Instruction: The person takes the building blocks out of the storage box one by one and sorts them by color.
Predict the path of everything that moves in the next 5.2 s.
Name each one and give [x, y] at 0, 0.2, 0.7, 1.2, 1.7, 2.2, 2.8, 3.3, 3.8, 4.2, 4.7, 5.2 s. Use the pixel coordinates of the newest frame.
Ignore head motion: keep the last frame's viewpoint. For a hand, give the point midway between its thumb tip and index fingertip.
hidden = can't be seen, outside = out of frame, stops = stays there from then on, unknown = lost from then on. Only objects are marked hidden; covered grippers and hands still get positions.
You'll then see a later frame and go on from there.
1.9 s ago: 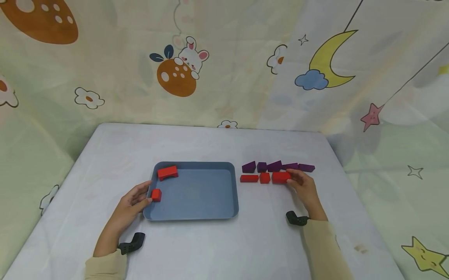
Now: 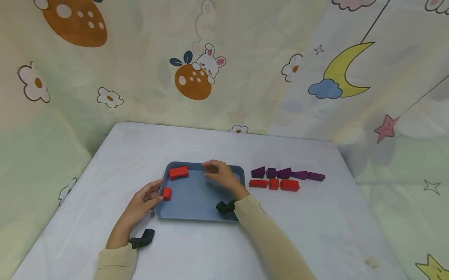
red arch block: [179, 173] [179, 173] [178, 173] [186, 177] [224, 179] [283, 182] [313, 182] [310, 185] stops
right hand: [204, 172] [195, 172] [185, 174] [194, 177] [231, 178] [290, 182] [321, 182] [319, 186] [316, 181] [276, 178] [228, 181] [194, 187]

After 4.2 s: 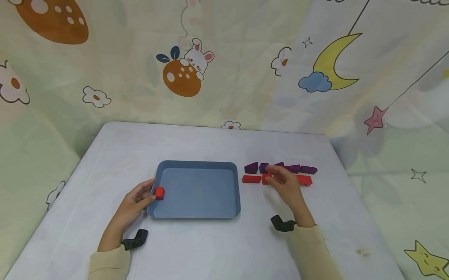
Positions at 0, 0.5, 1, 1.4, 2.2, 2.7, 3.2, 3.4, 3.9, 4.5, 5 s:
small red block: [160, 193] [160, 193] [160, 193] [160, 193] [160, 192] [185, 183] [220, 179] [238, 177] [281, 176] [311, 176] [317, 178]
right hand: [268, 174] [220, 178] [185, 186] [166, 191] [161, 194] [184, 184] [221, 178] [239, 177] [284, 175] [316, 175] [322, 177]

